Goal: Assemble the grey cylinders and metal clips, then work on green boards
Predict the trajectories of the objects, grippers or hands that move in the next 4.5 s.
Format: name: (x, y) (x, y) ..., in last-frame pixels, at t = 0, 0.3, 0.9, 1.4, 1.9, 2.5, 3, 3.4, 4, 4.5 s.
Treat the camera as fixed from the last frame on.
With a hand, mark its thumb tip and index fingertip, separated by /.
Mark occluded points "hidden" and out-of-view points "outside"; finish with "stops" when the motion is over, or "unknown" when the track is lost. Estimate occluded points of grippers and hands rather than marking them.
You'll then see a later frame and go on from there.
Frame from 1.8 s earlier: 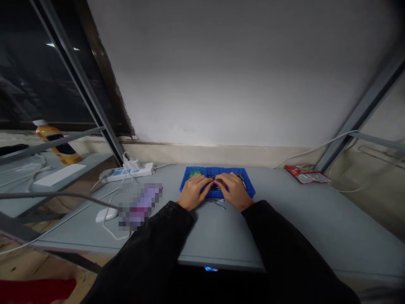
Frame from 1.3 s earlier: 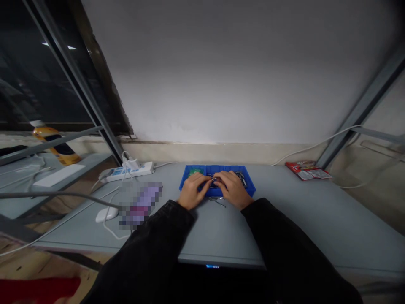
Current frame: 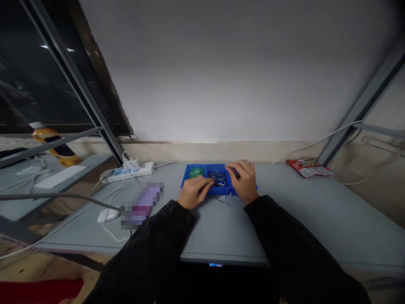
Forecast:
right hand: (228, 168)/(225, 169) (226, 171)/(221, 170) (223, 173)/(220, 175) (223, 173)/(221, 176) (217, 179)/(215, 180) (218, 178)/(216, 183) (218, 179)/(215, 181) (217, 179)/(214, 180) (225, 172)/(222, 175) (223, 172)/(220, 173)

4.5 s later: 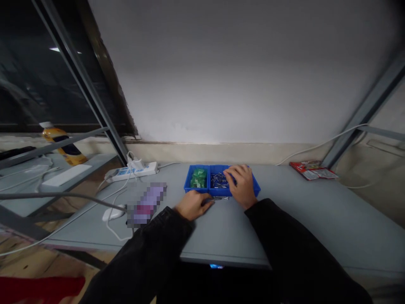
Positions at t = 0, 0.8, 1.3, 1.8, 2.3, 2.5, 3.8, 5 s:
left hand: (212, 203)/(213, 202) (218, 178)/(218, 176) (218, 184)/(219, 183) (217, 184)/(217, 183) (215, 182)/(216, 181) (216, 183)/(217, 182) (215, 182)/(216, 182) (219, 198)/(220, 198)
right hand: (226, 174)/(224, 174) (227, 173)/(227, 180) (221, 180)/(221, 185) (219, 183)/(217, 184) (220, 181)/(217, 182) (220, 180)/(219, 184) (221, 181)/(217, 181) (226, 173)/(226, 173)

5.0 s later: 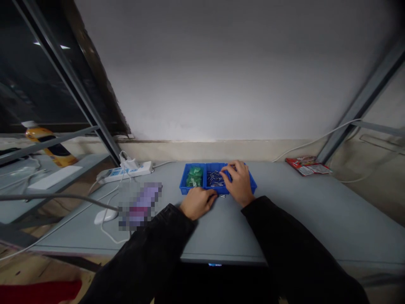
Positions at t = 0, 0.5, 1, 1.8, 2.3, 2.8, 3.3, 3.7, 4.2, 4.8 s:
left hand: (215, 196)/(216, 197) (211, 198)/(212, 197) (214, 202)/(214, 201) (214, 180)/(215, 175) (212, 182)/(213, 180) (212, 179)/(212, 178) (212, 179)/(212, 178) (212, 180)/(212, 179) (212, 181)/(213, 181) (208, 177)/(208, 177)
right hand: (222, 171)/(222, 171) (221, 172)/(222, 172) (220, 172)/(221, 173) (219, 175)/(222, 183) (216, 180)/(215, 182) (216, 178)/(215, 180) (216, 178)/(214, 180) (216, 178)/(215, 181) (216, 177)/(216, 183) (224, 170)/(222, 173)

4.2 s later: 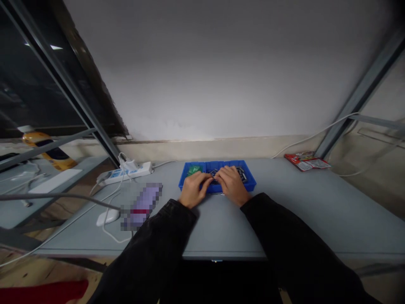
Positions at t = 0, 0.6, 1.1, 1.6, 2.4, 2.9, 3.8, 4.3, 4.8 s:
left hand: (211, 180)/(213, 180) (207, 176)/(207, 176) (216, 191)/(218, 189) (212, 198)/(212, 196) (214, 177)/(214, 174) (215, 181)/(216, 177) (211, 178)/(212, 176) stops
right hand: (215, 176)/(216, 182) (224, 169)/(221, 171) (222, 168)/(222, 169) (222, 169)/(221, 172) (219, 174)/(222, 181) (218, 177)/(217, 181) (215, 176)/(214, 179) stops

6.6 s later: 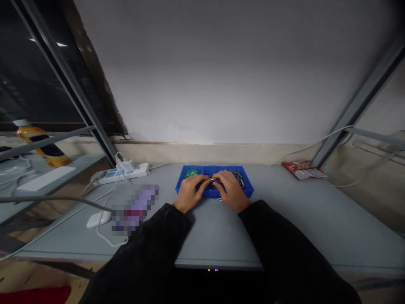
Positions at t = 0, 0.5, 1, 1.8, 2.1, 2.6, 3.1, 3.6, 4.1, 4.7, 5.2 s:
small metal clip: hidden hidden hidden hidden (220, 195) (211, 181) (214, 178) (213, 181) stops
left hand: (210, 182)/(211, 182) (209, 182)/(210, 182) (217, 200)/(220, 199) (216, 202)/(215, 203) (217, 195)/(216, 194) (209, 183)/(209, 180) (211, 182)/(211, 179) (210, 184)/(212, 182) (209, 183)/(210, 183) stops
right hand: (214, 181)/(212, 182) (217, 178)/(216, 183) (226, 171)/(221, 169) (221, 174)/(219, 176) (222, 173)/(222, 178) (214, 182)/(217, 190) (218, 178)/(215, 182) (216, 180)/(214, 183) stops

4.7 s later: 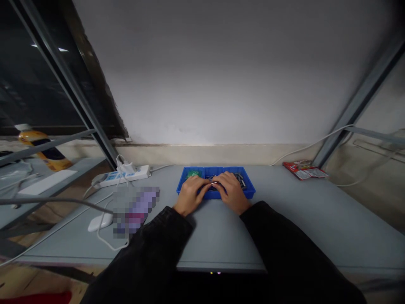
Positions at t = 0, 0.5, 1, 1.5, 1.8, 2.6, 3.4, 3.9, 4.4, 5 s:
small metal clip: hidden hidden hidden hidden hidden hidden (220, 207) (215, 181) (217, 183) (216, 180)
left hand: (210, 186)/(211, 185) (209, 185)/(210, 184) (208, 183)/(209, 183) (208, 183)/(208, 183) (207, 182)/(207, 183) (218, 204)/(220, 205) (215, 208)/(215, 208) (210, 181)/(211, 181) (214, 185)/(215, 185) (213, 185)/(216, 183)
right hand: (215, 183)/(212, 185) (215, 182)/(214, 184) (216, 181)/(215, 182) (216, 180)/(215, 182) (218, 178)/(217, 183) (225, 174)/(223, 175) (224, 177)/(222, 178) (219, 183)/(218, 186) stops

